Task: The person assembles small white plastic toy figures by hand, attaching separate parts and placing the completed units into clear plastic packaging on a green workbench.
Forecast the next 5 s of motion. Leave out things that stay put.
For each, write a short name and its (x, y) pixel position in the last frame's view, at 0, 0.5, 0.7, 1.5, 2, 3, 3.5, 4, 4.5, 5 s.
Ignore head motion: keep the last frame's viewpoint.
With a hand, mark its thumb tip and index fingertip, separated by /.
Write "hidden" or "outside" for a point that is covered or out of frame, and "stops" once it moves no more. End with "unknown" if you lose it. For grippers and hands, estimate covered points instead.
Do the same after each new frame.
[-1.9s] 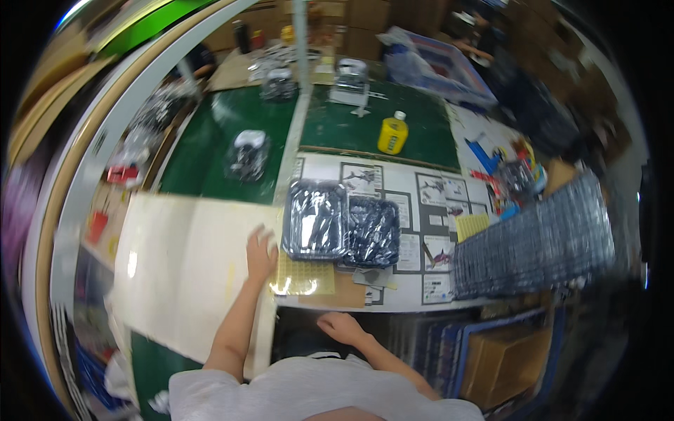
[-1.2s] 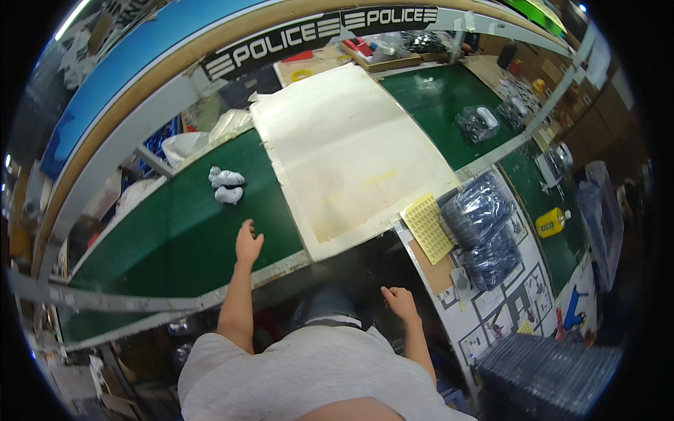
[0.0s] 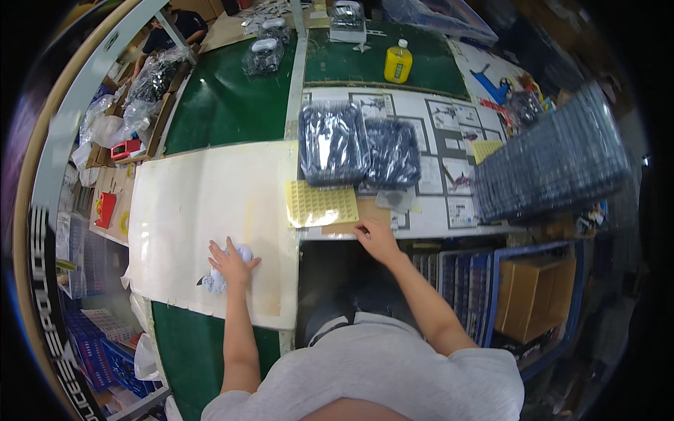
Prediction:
yellow sticker sheet: (321, 204) (321, 204) (321, 204) (333, 213) (310, 231) (319, 216) (324, 213) stops
tall stack of clear plastic lids: (333, 143) (326, 140) (332, 140) (358, 132) stops
short stack of clear plastic trays: (392, 154) (392, 154) (388, 152) (414, 153) (414, 153) (414, 155) (413, 143) stops
left hand: (258, 258)/(229, 241) (293, 179)/(280, 165) (297, 143)/(305, 142) (308, 213)/(302, 203) (286, 227)/(281, 224) (340, 229)/(331, 205) (347, 228)/(338, 204) (346, 229)/(337, 205) (347, 229)/(337, 204) (339, 221)/(331, 201)
right hand: (355, 231)/(358, 227) (341, 180)/(339, 162) (404, 162)/(420, 153) (358, 226)/(356, 220) (328, 216)/(327, 206) (428, 193)/(421, 195) (351, 206)/(351, 198) (341, 200)/(341, 193) (342, 199)/(341, 191) (351, 192)/(353, 192)

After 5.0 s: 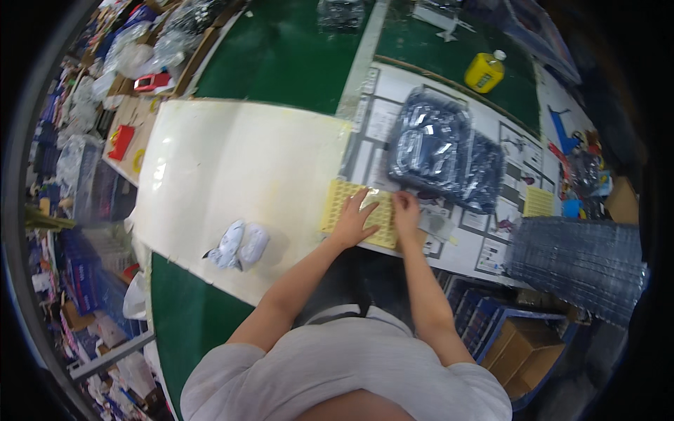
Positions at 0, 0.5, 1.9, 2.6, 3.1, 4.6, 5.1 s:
white and black toy shark body: (229, 245) (228, 241) (443, 313) (466, 346) (442, 339) (398, 315) (306, 264)
segmented toy shark tail: hidden hidden hidden hidden hidden (429, 278) (444, 261)
left hand: (373, 224)/(371, 200) (236, 239)/(221, 223) (427, 283)/(442, 257) (466, 305)/(459, 300) (435, 310)/(431, 305) (387, 318)/(403, 270) (288, 250)/(303, 222)
right hand: (394, 196)/(395, 195) (379, 230)/(378, 227) (441, 287)/(443, 291) (450, 350)/(450, 347) (443, 354)/(451, 356) (417, 297)/(442, 262) (471, 256)/(464, 217)

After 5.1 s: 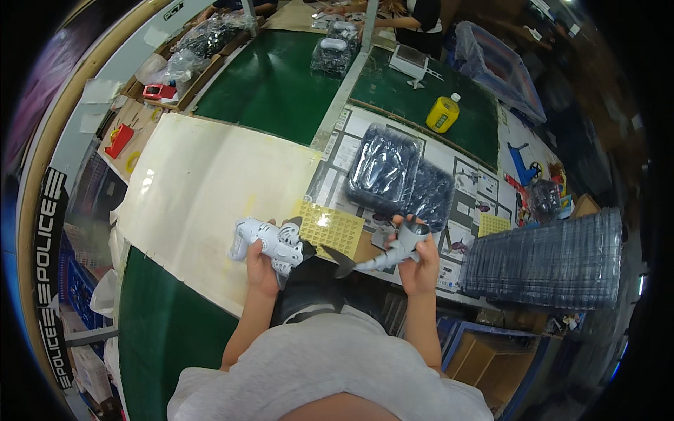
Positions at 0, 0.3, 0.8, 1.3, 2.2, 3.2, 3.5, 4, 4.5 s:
white and black toy shark body: (272, 242) (297, 239) (294, 258) (290, 240) (229, 242) (209, 282) (207, 297) (204, 267) (204, 223)
segmented toy shark tail: (388, 253) (354, 263) (362, 267) (347, 276) (276, 282) (265, 298) (269, 308) (277, 291) (288, 274)
clear plastic tray: hidden hidden hidden hidden hidden (274, 157) (257, 186) stops
left hand: (258, 239)/(273, 221) (285, 241)/(297, 217) (293, 272)/(291, 230) (301, 271)/(301, 242) (244, 282)/(241, 257) (237, 309)/(228, 287) (246, 318)/(232, 297) (256, 293)/(225, 268) (240, 247)/(220, 236)
right hand: (410, 246)/(406, 219) (350, 276)/(354, 250) (345, 280)/(355, 255) (331, 268)/(330, 251) (397, 231)/(400, 224) (315, 176)/(320, 180) (279, 212)/(277, 216) (267, 289)/(256, 284) (293, 288)/(278, 266)

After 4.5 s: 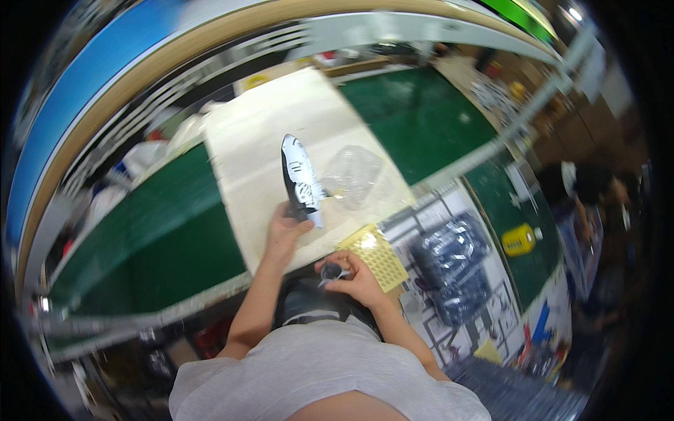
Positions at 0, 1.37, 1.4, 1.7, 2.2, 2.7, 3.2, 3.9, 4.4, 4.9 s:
white and black toy shark body: (300, 181) (352, 185) stops
white remote controller: (304, 218) (304, 218) (304, 218) (304, 218) (304, 218) (304, 218) (304, 218) (314, 216) (385, 272) (397, 270)
segmented toy shark tail: (333, 274) (368, 195) stops
clear plastic lid: hidden (459, 246) (459, 247) (466, 246) (352, 189) (362, 192) (353, 188) (362, 190) stops
small grey wiping cloth: (413, 306) (413, 306) (413, 306) (413, 306) (413, 306) (413, 306) (413, 306) (410, 304) (455, 291) (371, 281)
left hand: (311, 223)/(300, 200) (425, 272)/(430, 264) (424, 270)/(426, 264) (439, 266)/(439, 259) (325, 209)/(329, 208) (346, 223)/(354, 207) (324, 211)/(336, 206) (318, 238)/(312, 204) (352, 246)/(395, 254) (377, 264)/(396, 263)
right hand: (327, 287)/(328, 262) (380, 299)/(381, 296) (390, 304)/(392, 301) (435, 294)/(453, 287) (427, 290)/(449, 281) (426, 291)/(448, 281) (424, 294)/(451, 282) (406, 312)/(412, 310) (464, 299)/(462, 287) (398, 295)/(388, 273)

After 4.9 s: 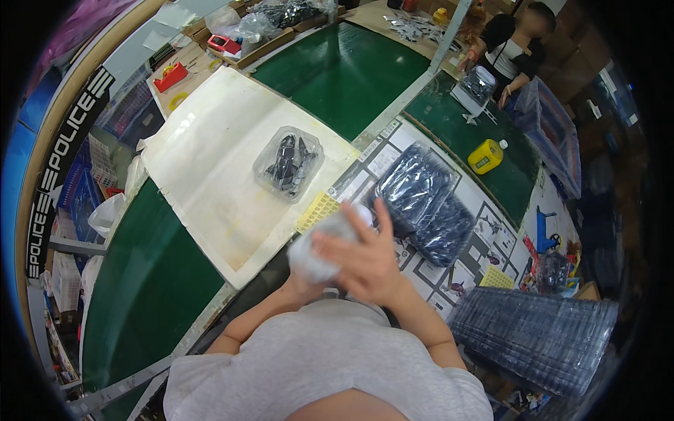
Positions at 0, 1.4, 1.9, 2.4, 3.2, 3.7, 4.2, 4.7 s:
white remote controller: (342, 229) (361, 264) (367, 234) (338, 217) (342, 254) (330, 267) (371, 243) (356, 249)
small grey wiping cloth: (318, 250) (378, 210) (414, 230) (365, 280) (373, 246) (351, 252) (425, 244) (407, 224)
left hand: (318, 231)/(343, 223) (339, 264)/(353, 229) (356, 243)/(366, 224) (319, 221)/(333, 208) (349, 263)/(339, 236) (353, 271)/(344, 235) (365, 269)/(331, 217) (341, 249)/(357, 229)
right hand: (349, 255)/(327, 237) (390, 226)/(375, 213) (422, 232)/(404, 217) (377, 271)/(368, 258) (372, 264)/(364, 237) (360, 264)/(350, 247) (418, 234)/(412, 223) (407, 222)/(409, 235)

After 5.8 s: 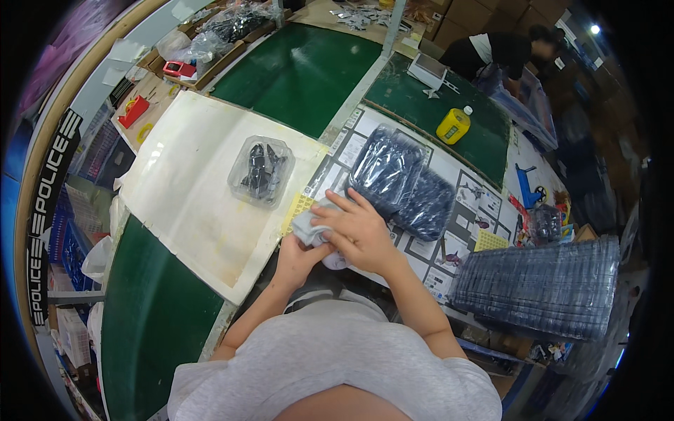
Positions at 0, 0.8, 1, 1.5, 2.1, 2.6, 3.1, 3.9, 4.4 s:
white remote controller: (331, 253) (305, 220) (304, 226) (296, 218) (299, 222) (247, 166) (260, 144) (277, 152) (271, 150)
small grey wiping cloth: (313, 226) (323, 241) (323, 227) (321, 239) (323, 228) (344, 249) (357, 270) (326, 249) (340, 266)
left hand: (334, 245)/(327, 221) (293, 223)/(313, 214) (291, 228)/(294, 208) (285, 224)/(293, 204) (291, 222)/(294, 206) (250, 173)/(236, 158) (237, 152)/(248, 138) (267, 159)/(267, 148) (260, 153)/(268, 139)
right hand: (329, 230)/(323, 222) (341, 250)/(329, 234) (338, 234)/(327, 223) (337, 248)/(329, 245) (342, 232)/(330, 231) (351, 250)/(343, 259) (361, 274)/(359, 280) (328, 255)/(330, 255) (340, 274)/(342, 274)

